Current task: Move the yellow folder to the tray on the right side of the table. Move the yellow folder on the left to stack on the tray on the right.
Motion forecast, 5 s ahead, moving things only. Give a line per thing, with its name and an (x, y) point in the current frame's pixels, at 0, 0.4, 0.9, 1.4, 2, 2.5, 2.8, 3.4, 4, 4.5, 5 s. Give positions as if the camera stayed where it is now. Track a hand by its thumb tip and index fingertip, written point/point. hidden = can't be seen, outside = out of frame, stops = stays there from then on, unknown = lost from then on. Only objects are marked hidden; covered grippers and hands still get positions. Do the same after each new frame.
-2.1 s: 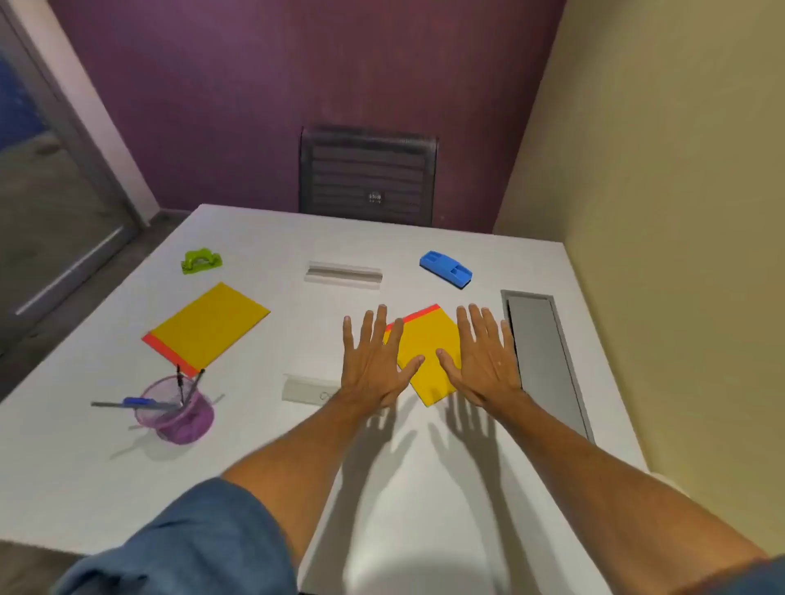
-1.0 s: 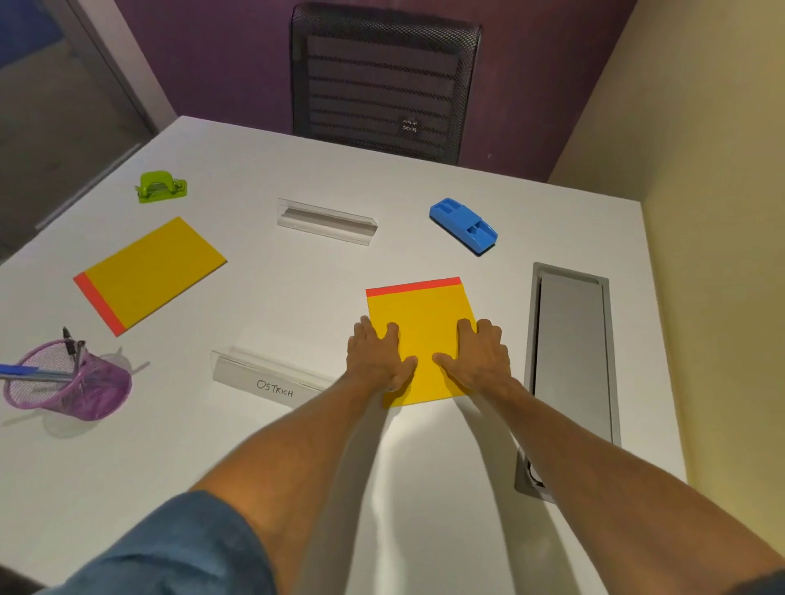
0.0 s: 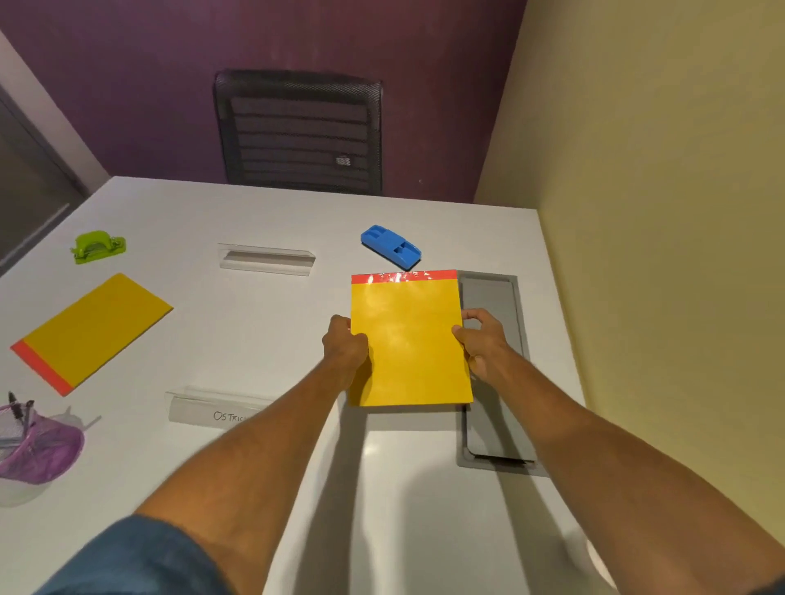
yellow folder with red strip: (410, 339) (490, 357) (516, 402) (522, 418) (520, 417) (520, 417) (532, 382) stops
left hand: (358, 336)/(350, 327) (443, 355)/(433, 338) (466, 394)/(473, 386) (487, 408)/(482, 404) (530, 452)/(506, 398) (524, 447)/(507, 392) (488, 403)/(467, 351) (159, 448)/(126, 355) outside outside outside
right hand: (452, 330)/(455, 318) (539, 357)/(544, 344) (556, 400)/(578, 390) (561, 436)/(575, 413) (525, 448)/(553, 404) (528, 439)/(559, 400) (497, 403)/(526, 364) (168, 441)/(234, 352) outside outside outside

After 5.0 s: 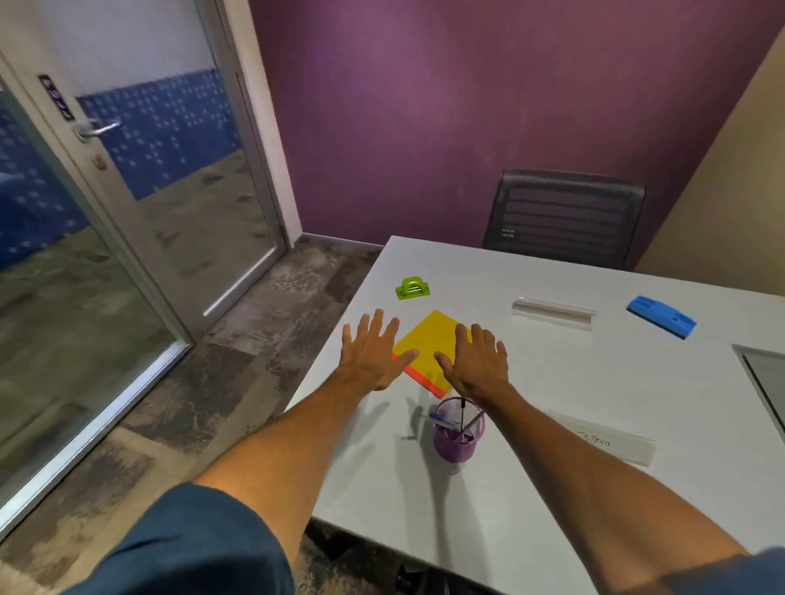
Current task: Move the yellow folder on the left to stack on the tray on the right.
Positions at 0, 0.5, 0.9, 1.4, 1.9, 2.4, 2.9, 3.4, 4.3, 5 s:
yellow folder with red strip: (432, 348) (432, 348) (437, 351) (440, 355) (438, 344) (464, 279) (468, 294) (470, 307) (679, 338) outside
left hand: (414, 347)/(394, 314) (427, 324)/(419, 300) (429, 334)/(419, 315) (428, 330)/(419, 321) (417, 321)/(418, 314) (439, 258)/(442, 246) (481, 248)/(493, 241) (470, 266)/(478, 261) (585, 309)/(518, 245) outside
right hand: (438, 351)/(462, 328) (451, 341)/(477, 330) (451, 354)/(477, 348) (460, 362)/(476, 361) (470, 353)/(476, 352) (515, 285)/(526, 280) (514, 255)/(514, 232) (519, 259)/(510, 256) outside/(778, 328) outside

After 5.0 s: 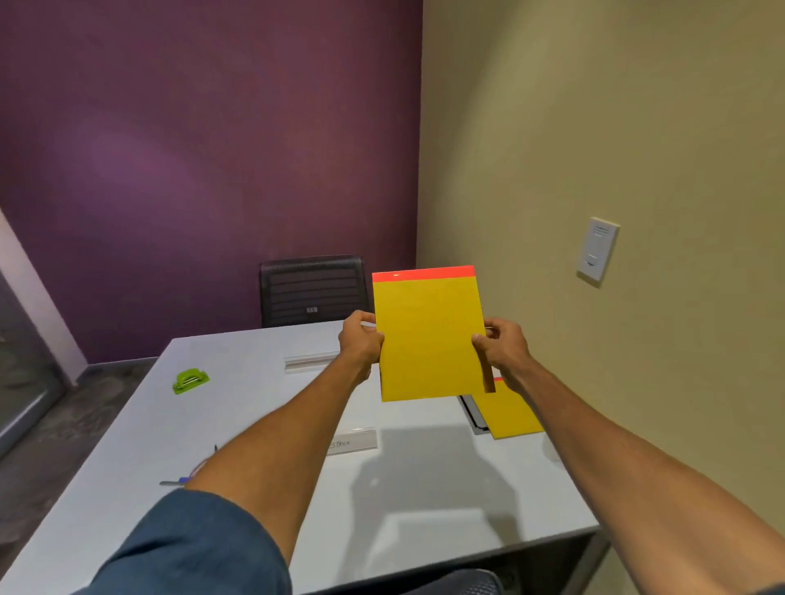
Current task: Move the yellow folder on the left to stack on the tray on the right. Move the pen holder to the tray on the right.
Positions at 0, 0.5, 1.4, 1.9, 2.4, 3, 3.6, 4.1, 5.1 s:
yellow folder with red strip: (430, 332) (456, 343) (495, 381) (504, 401) stops
left hand: (378, 335)/(376, 323) (407, 339)/(408, 328) (457, 382)/(460, 377) (466, 404)/(475, 401) (471, 405)/(475, 407) (474, 404)/(480, 404) (460, 379)/(442, 364) (378, 392)/(353, 372) (198, 517)/(162, 491)
right hand: (474, 338)/(476, 326) (497, 341)/(498, 336) (511, 379)/(520, 373) (515, 399)/(520, 389) (516, 406)/(522, 396) (516, 403)/(521, 401) (470, 374)/(475, 359) (383, 387)/(390, 363) (231, 489)/(246, 435)

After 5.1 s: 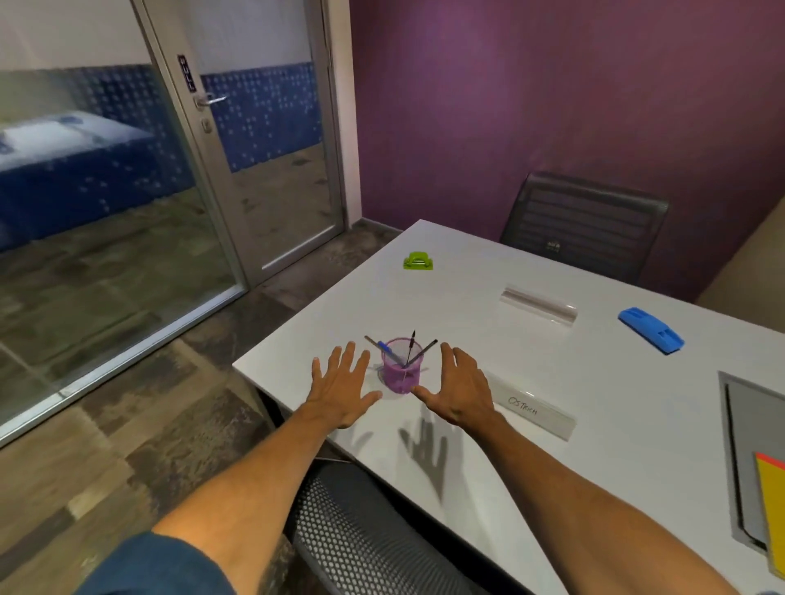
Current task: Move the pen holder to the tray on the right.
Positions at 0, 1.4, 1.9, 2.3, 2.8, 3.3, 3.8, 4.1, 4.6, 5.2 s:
purple mesh pen holder with pens: (401, 366) (408, 360) (481, 347) (623, 366) outside outside outside outside outside outside
left hand: (379, 388)/(364, 346) (384, 383)/(371, 354) (447, 362)/(438, 328) (573, 372)/(561, 335) (722, 413)/(700, 377) (746, 441)/(723, 407) (731, 443)/(709, 411) stops
right hand: (412, 384)/(445, 343) (387, 374)/(416, 345) (451, 363)/(493, 335) (589, 379)/(638, 353) (762, 427)/outside outside outside outside outside outside

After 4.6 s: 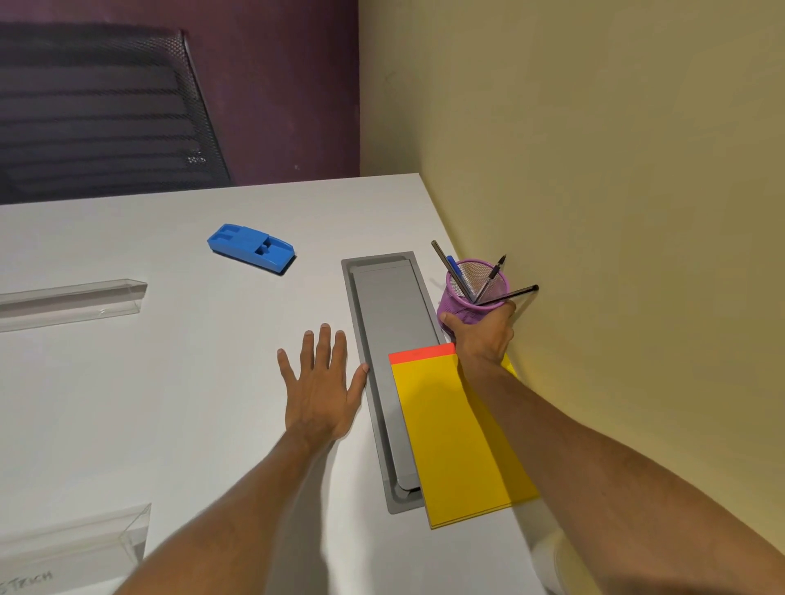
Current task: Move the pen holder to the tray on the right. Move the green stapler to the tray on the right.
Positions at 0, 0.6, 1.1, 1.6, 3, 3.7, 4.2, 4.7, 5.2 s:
left hand: (363, 365)/(338, 330) (363, 360)/(337, 329) (350, 380)/(318, 334) (49, 499)/outside unknown
right hand: (442, 312)/(492, 297) (444, 324)/(496, 307) (379, 379)/(417, 329) (76, 493)/(161, 364) unknown

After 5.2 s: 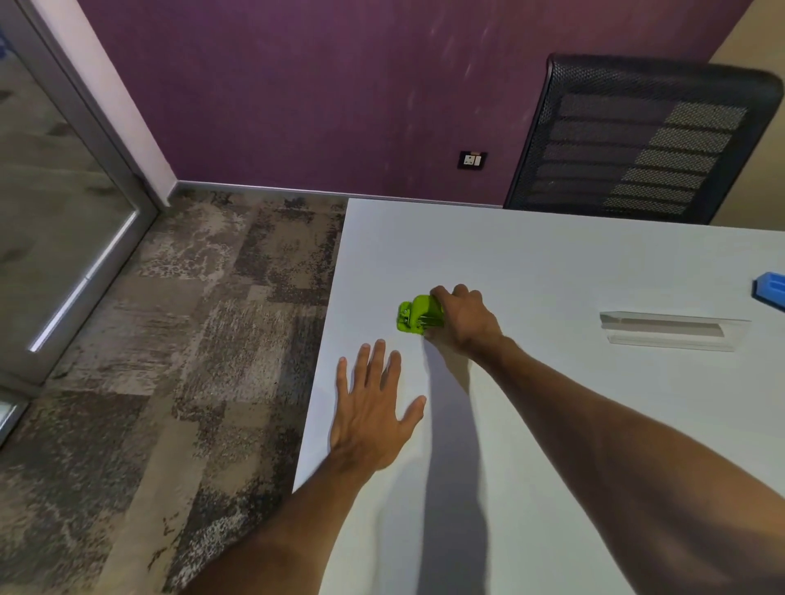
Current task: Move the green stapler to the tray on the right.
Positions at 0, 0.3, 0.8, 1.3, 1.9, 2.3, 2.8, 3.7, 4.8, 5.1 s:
green stapler: (421, 314) (421, 314) (416, 319) (519, 333) outside hidden hidden hidden outside outside
left hand: (423, 397)/(394, 359) (423, 398)/(393, 361) (425, 397)/(394, 356) (469, 389)/(442, 323) outside unknown
right hand: (425, 331)/(435, 294) (417, 336)/(431, 292) (420, 334)/(430, 301) (517, 352)/(545, 332) outside unknown

